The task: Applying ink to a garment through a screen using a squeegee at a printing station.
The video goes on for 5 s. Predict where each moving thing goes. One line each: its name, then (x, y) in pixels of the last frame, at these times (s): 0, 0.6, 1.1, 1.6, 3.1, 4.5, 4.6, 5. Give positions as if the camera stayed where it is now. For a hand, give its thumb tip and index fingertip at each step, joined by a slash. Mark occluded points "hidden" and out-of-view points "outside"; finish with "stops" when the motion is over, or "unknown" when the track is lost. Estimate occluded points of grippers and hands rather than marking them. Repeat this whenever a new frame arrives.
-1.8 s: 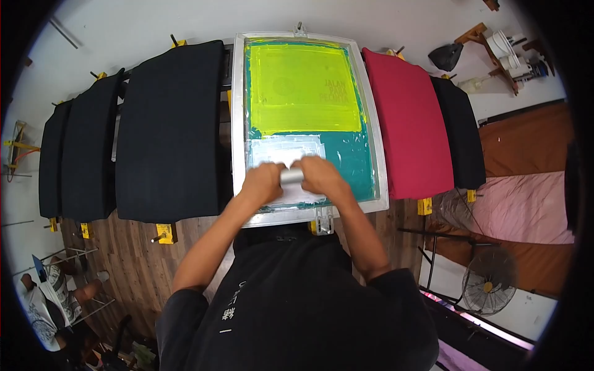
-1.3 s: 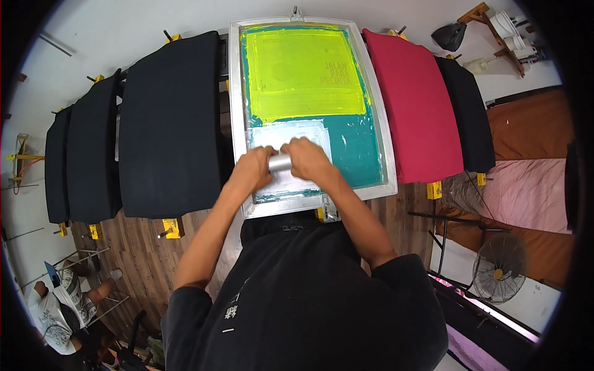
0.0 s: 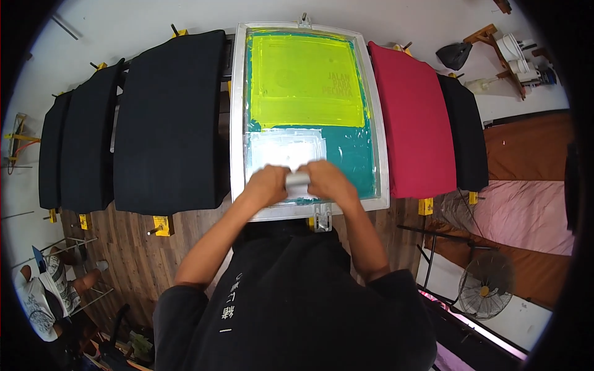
aluminium-handled squeegee: (297, 181) (292, 205) (289, 145) (293, 201) (287, 165) (289, 175) stops
left hand: (279, 188)/(285, 178) (275, 213)/(284, 193) (275, 152)/(280, 141) (278, 211)/(285, 191) (270, 174)/(279, 153) (273, 183)/(283, 163) (274, 183)/(283, 163) (271, 188)/(284, 166)
right hand: (311, 184)/(299, 174) (307, 208)/(295, 191) (304, 150)/(293, 140) (310, 206)/(297, 188) (305, 172)/(290, 154) (306, 180)/(291, 163) stops

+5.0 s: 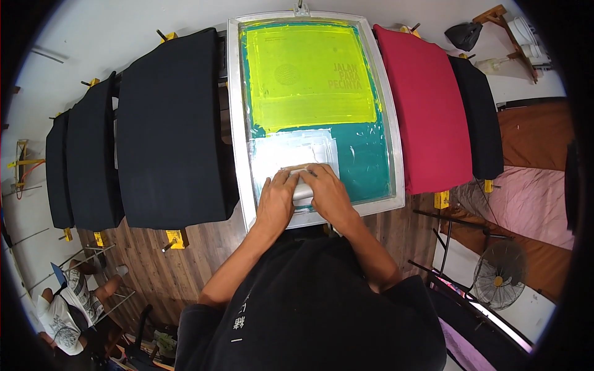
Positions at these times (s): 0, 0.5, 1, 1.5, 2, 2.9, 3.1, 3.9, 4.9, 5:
aluminium-handled squeegee: (303, 185) (301, 187) (303, 192) (305, 198) (306, 202) (307, 210) (307, 211) (308, 210) (309, 201) (302, 170)
left hand: (282, 196)/(294, 172) (283, 198)/(295, 176) (284, 203)/(296, 179) (286, 210)/(298, 184) (291, 215)/(300, 189) (289, 221)/(300, 197) (290, 223)/(301, 199) (290, 219)/(301, 195) (292, 207)/(300, 192) (286, 180)/(294, 167)
right hand: (318, 189)/(303, 173) (316, 191)/(303, 178) (319, 201)/(305, 180) (319, 200)/(307, 184) (322, 207)/(307, 189) (321, 211)/(310, 196) (320, 211)/(310, 200) (323, 207)/(310, 197) (324, 203)/(310, 189) (315, 174)/(305, 164)

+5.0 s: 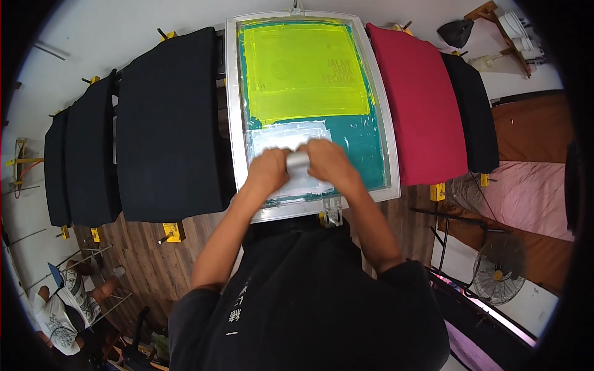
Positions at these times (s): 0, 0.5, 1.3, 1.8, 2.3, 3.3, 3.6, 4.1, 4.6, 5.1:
aluminium-handled squeegee: (297, 160) (299, 200) (300, 185) (298, 159) (299, 169) (297, 140) (295, 139) (298, 139) stops
left hand: (282, 170)/(289, 158) (283, 208)/(292, 186) (283, 194)/(292, 174) (282, 166)/(289, 154) (284, 179)/(288, 168) (278, 147)/(284, 139) stops
right hand: (310, 164)/(300, 155) (313, 202)/(300, 185) (315, 193)/(302, 175) (312, 160)/(301, 151) (315, 173)/(299, 159) (309, 145)/(297, 134) (314, 151)/(316, 128) (308, 180)/(308, 172) (306, 179)/(304, 170) (312, 179)/(308, 171)

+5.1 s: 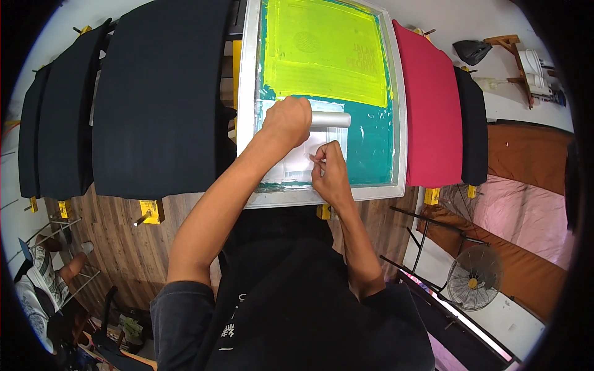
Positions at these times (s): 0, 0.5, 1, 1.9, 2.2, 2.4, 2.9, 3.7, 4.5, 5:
right hand: (319, 164)/(319, 156) (323, 168)/(324, 162) (317, 165)/(315, 159) (318, 167)/(317, 161) (321, 163)/(319, 158) (326, 164)/(324, 159) (325, 189)/(330, 189) (368, 190)/(399, 196) (338, 173)/(357, 167) (326, 166)/(341, 158)

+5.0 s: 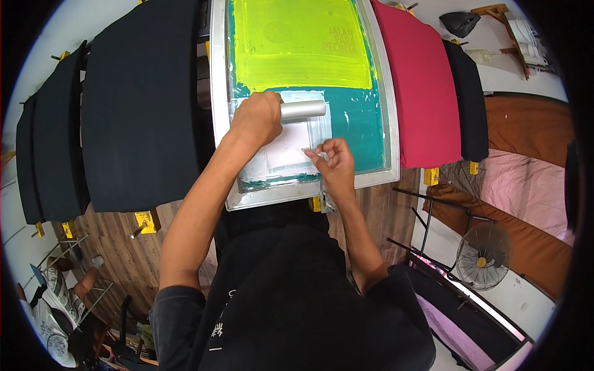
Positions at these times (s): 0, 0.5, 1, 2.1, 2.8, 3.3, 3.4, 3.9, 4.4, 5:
aluminium-handled squeegee: (290, 111) (289, 111) (280, 115) (276, 116) (279, 116) (278, 114) (276, 114) (286, 114) (286, 115) (287, 109)
left hand: (270, 118)/(272, 111) (266, 121)/(275, 107) (261, 123)/(271, 107) (259, 124)/(270, 108) (260, 123)/(272, 107) (260, 122)/(273, 106) (259, 123)/(272, 107) (266, 122)/(275, 109) stops
right hand: (311, 157)/(325, 148) (310, 149)/(311, 142) (343, 169)/(345, 168) (365, 127)/(371, 122) (363, 119)/(374, 113) (365, 125)/(373, 119) (363, 124)/(370, 117) (376, 140)/(379, 133) (366, 156)/(373, 148) (305, 148)/(309, 137)

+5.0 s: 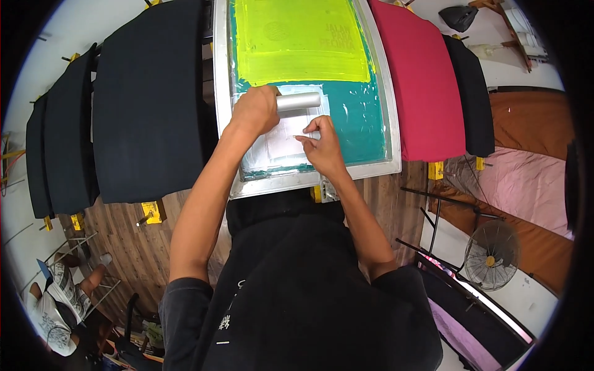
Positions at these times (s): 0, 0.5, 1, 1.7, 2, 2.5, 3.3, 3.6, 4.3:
aluminium-handled squeegee: (287, 103) (288, 103) (289, 103) (287, 105) (284, 105) (281, 105) (286, 105) (285, 105) (282, 121)
left hand: (267, 112)/(274, 100) (268, 112)/(274, 103) (268, 111)/(275, 99) (266, 110)/(273, 103) (263, 112)/(273, 101) (263, 113)/(272, 101) (265, 113)/(274, 101) (263, 113)/(273, 101) (264, 127)/(278, 109)
right hand: (306, 140)/(309, 128) (303, 142)/(300, 133) (310, 140)/(306, 132) (341, 134)/(358, 124) (371, 123)/(383, 121) (370, 127)/(379, 122) (374, 127)/(374, 115) (376, 135)/(376, 122) (371, 157)/(381, 143)

